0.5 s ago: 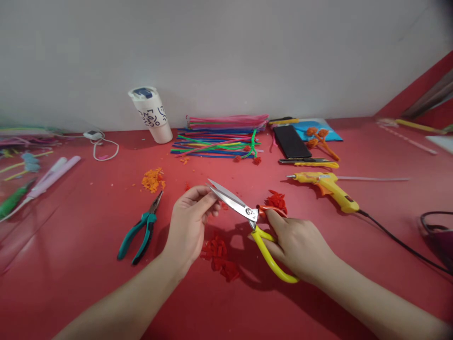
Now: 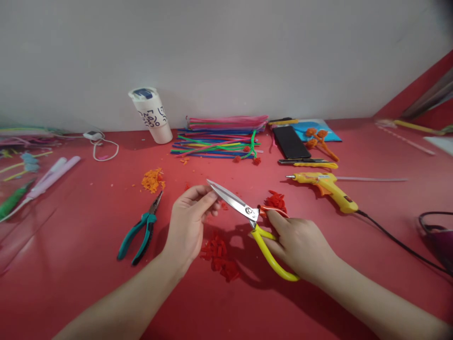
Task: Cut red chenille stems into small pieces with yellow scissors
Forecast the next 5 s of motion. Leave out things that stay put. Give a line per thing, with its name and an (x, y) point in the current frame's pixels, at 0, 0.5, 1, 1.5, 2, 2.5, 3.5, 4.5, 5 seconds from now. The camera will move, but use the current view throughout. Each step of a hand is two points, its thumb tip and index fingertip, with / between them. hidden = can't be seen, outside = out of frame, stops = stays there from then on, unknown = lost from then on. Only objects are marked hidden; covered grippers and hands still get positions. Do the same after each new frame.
yellow-handled scissors: (253, 218) (281, 200) (274, 208) (256, 215) (254, 218) (254, 218) (260, 208) (283, 200) (275, 206)
small red chenille piece: (212, 190) (253, 220) (259, 229) (220, 191) (214, 189) (213, 189) (229, 197) (260, 229) (258, 226)
left hand: (216, 193)/(216, 194) (253, 221)/(254, 226) (261, 234)/(257, 232) (223, 197)/(222, 198) (218, 196)/(218, 197) (218, 196)/(218, 196) (231, 200)/(232, 204) (260, 231)/(259, 237) (261, 231)/(260, 233)
right hand: (256, 232)/(272, 231) (261, 217)/(260, 222) (262, 228)/(266, 232) (258, 230)/(269, 225) (256, 232)/(268, 225) (255, 232)/(268, 226) (261, 223)/(271, 231) (264, 220)/(266, 226) (261, 226)/(266, 230)

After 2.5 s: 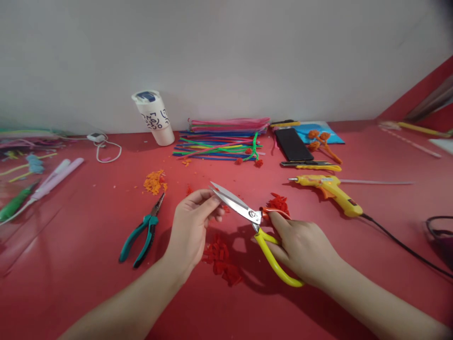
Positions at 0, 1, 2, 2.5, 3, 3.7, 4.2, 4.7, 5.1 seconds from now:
yellow-handled scissors: (256, 221) (263, 210) (286, 203) (278, 209) (260, 219) (254, 222) (253, 222) (262, 214) (275, 213)
small red chenille piece: (215, 192) (232, 200) (263, 232) (260, 229) (228, 196) (217, 191) (216, 189) (228, 197) (258, 231)
left hand: (221, 199)/(221, 198) (233, 203)/(235, 206) (263, 235)/(262, 241) (264, 234)/(263, 237) (231, 204)/(229, 202) (222, 198)/(220, 196) (221, 198)/(220, 196) (230, 203)/(229, 205) (260, 236)/(259, 239)
right hand: (258, 235)/(271, 230) (264, 226)/(274, 235) (266, 224)/(269, 229) (264, 230)/(269, 234) (257, 239)/(273, 235) (255, 238)/(266, 233) (254, 239)/(267, 234) (259, 231)/(272, 236) (261, 230)/(268, 236)

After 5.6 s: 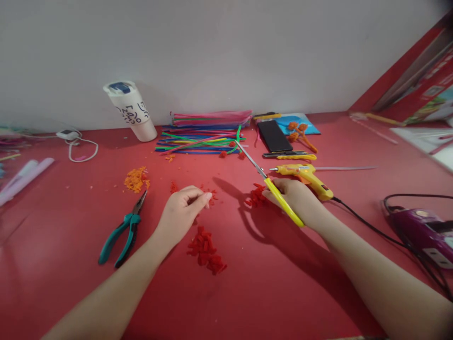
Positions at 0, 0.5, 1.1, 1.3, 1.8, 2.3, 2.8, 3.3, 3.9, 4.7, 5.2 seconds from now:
yellow-handled scissors: (265, 177) (258, 183) (253, 187) (252, 187) (251, 188) (250, 189) (247, 202) (240, 210) (243, 208) (238, 210) (238, 212)
small red chenille piece: hidden hidden hidden hidden hidden (221, 244) (231, 223) (236, 223) (207, 192) (199, 186) (196, 185)
left hand: (210, 195)/(207, 209) (203, 236)/(213, 242) (211, 240)/(215, 250) (208, 237)/(219, 242) (214, 236)/(220, 244) (215, 238)/(220, 247) (232, 227)/(230, 226) (238, 229)/(235, 226) (210, 197)/(206, 195) (203, 190)/(205, 194) (201, 191)/(202, 193)
right hand: (266, 191)/(276, 197) (263, 198)/(276, 199) (260, 201)/(270, 202) (261, 203)/(271, 203) (259, 203)/(270, 204) (258, 204)/(267, 203) (246, 218)/(252, 219) (240, 227)/(251, 229) (239, 223)/(256, 221) (239, 225)/(251, 218) (239, 224)/(249, 217)

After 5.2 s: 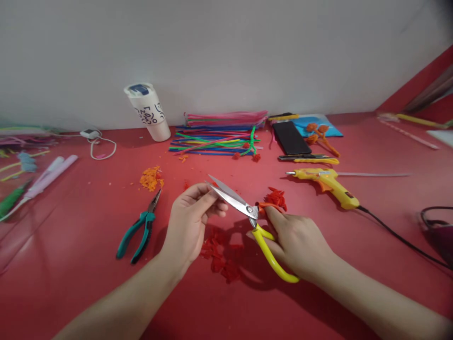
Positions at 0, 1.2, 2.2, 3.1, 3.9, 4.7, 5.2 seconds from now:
yellow-handled scissors: (253, 216) (254, 217) hidden (267, 204) (253, 214) (253, 215) (261, 205)
small red chenille piece: (213, 187) (212, 186) (257, 223) (244, 207) (213, 189) (212, 187) (234, 199)
left hand: (218, 193)/(220, 195) (216, 191)/(218, 192) (257, 226)/(258, 233) (247, 214)/(245, 215) (217, 192)/(219, 194) (218, 191)/(219, 193) (236, 204)/(237, 207)

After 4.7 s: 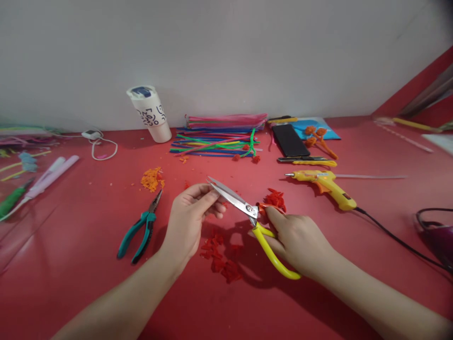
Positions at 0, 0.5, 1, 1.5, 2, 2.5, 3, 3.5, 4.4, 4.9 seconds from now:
yellow-handled scissors: (253, 215) (261, 205) (270, 209) (261, 211) (254, 217) (255, 217) (255, 217) (261, 207) (274, 203) (253, 215)
small red chenille piece: (213, 187) (234, 199) (257, 228) (228, 194) (216, 188) (215, 187) (214, 187) (233, 196) (256, 227) (219, 189)
left hand: (219, 192)/(220, 193) (237, 204)/(238, 207) (262, 233)/(257, 233) (233, 201)/(231, 201) (221, 193)/(221, 194) (221, 192)/(221, 193) (221, 192)/(221, 193) (234, 202)/(235, 204) (260, 232)/(256, 232) (222, 195)/(221, 196)

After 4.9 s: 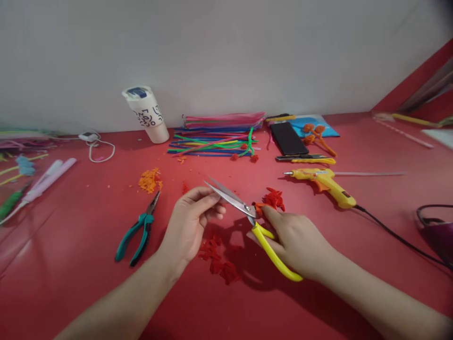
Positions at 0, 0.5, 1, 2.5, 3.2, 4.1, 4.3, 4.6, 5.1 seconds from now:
yellow-handled scissors: (251, 215) (251, 214) (247, 218) (263, 203) (274, 202) (286, 189) (286, 179) (286, 176) (278, 186)
small red chenille piece: (215, 190) (210, 188) (206, 188) (232, 204) (257, 229) (268, 206) hidden hidden hidden
left hand: (219, 196)/(218, 196) (212, 194)/(214, 194) (209, 194)/(211, 198) (234, 209)/(232, 210) (257, 231)/(258, 238) (247, 221)/(249, 228) (229, 204)/(231, 214) (222, 200)/(223, 208) (231, 245)/(233, 250)
right hand: (253, 229)/(263, 225) (252, 230)/(267, 227) (248, 234)/(263, 228) (259, 221)/(265, 228) (259, 224)/(264, 228) (271, 210)/(276, 216) (281, 196)/(290, 204) (282, 194)/(289, 201) (277, 199)/(289, 204)

